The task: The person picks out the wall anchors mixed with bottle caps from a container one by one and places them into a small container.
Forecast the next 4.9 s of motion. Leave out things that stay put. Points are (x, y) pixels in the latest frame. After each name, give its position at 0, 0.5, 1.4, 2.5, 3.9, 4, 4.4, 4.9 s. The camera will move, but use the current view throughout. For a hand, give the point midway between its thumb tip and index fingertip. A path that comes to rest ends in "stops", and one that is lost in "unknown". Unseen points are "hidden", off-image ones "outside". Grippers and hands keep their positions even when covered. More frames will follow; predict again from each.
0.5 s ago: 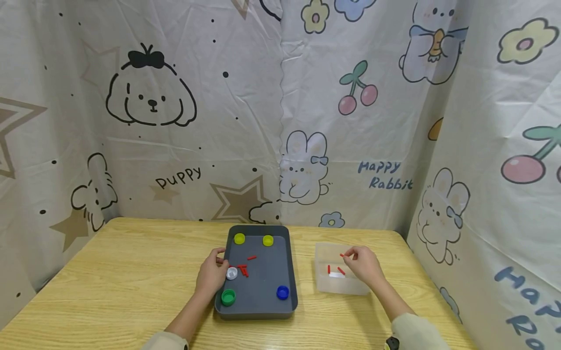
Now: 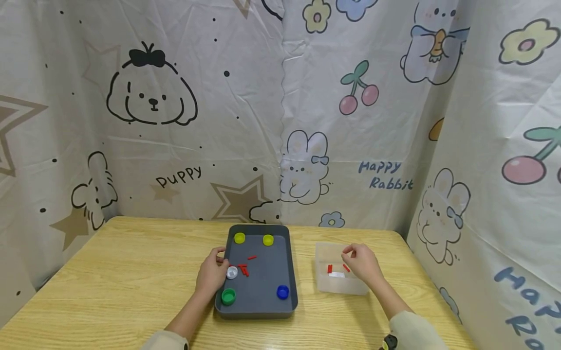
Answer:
right hand: (341, 252) (329, 246) (296, 248) (261, 265) (247, 269) stops

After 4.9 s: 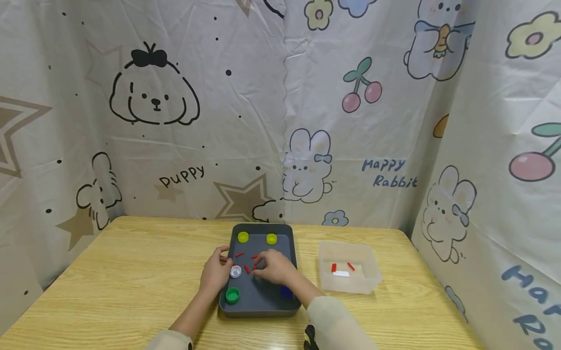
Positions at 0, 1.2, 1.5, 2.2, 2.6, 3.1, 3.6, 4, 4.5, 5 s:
red wall anchor: (255, 266) (281, 254) (292, 250) (320, 252) (332, 254) (344, 261) (342, 261) (342, 261) (338, 268) (338, 268)
right hand: (254, 267) (279, 254) (291, 251) (317, 250) (329, 253) (340, 260) (339, 260) (339, 260) (341, 258) (338, 249)

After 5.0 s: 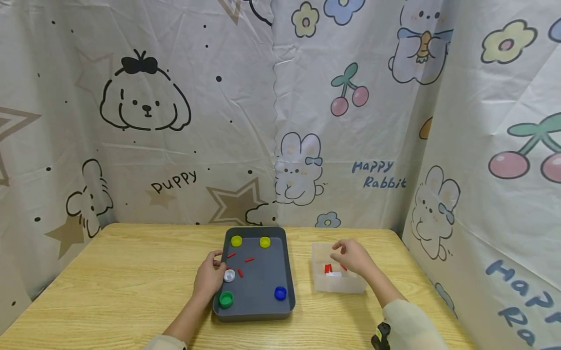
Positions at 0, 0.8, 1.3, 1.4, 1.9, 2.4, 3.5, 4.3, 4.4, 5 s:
right hand: (330, 250) (319, 243) (305, 242) (301, 242) (282, 246) (268, 251) (252, 259) (251, 261) (252, 261) (259, 259)

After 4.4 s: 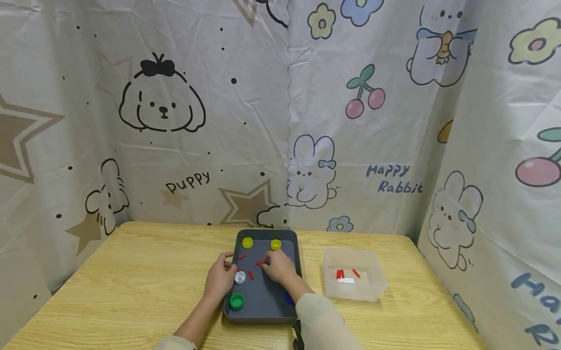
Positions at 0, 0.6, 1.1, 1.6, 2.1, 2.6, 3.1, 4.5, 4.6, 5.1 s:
red wall anchor: (260, 262) (266, 262) (270, 263) (277, 261) (292, 258) (308, 257) (322, 257) (355, 267) (356, 267) (336, 272)
right hand: (263, 264) (270, 262) (273, 261) (280, 260) (295, 257) (310, 256) (323, 256) (355, 266) stops

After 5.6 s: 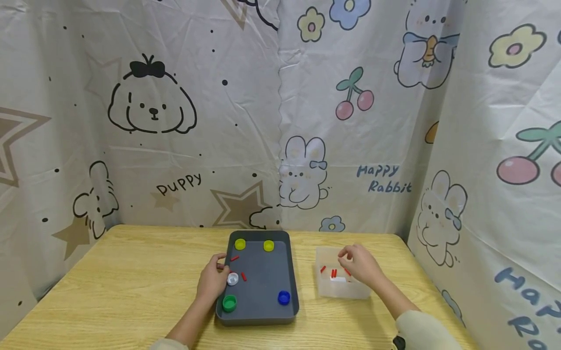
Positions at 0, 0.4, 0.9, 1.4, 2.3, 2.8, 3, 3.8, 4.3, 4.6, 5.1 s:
red wall anchor: (244, 277) (244, 277) (244, 277) (244, 277) (244, 277) (244, 277) (244, 277) (243, 276) (244, 276) (248, 273) (258, 269)
right hand: (337, 257) (319, 253) (300, 254) (284, 257) (260, 269) (249, 273) (248, 273) (243, 275) (245, 276) (250, 273) (258, 268)

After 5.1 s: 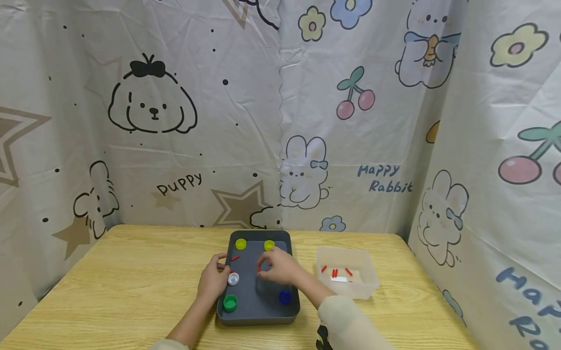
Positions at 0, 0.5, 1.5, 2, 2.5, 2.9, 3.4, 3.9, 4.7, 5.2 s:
red wall anchor: (259, 269) (271, 264) (302, 257) (319, 257) (331, 261) (333, 264) (333, 264) (327, 277) (327, 277) hidden
right hand: (259, 268) (271, 264) (301, 256) (317, 256) (328, 260) (330, 262) (330, 262) (328, 255) (298, 248) (273, 253)

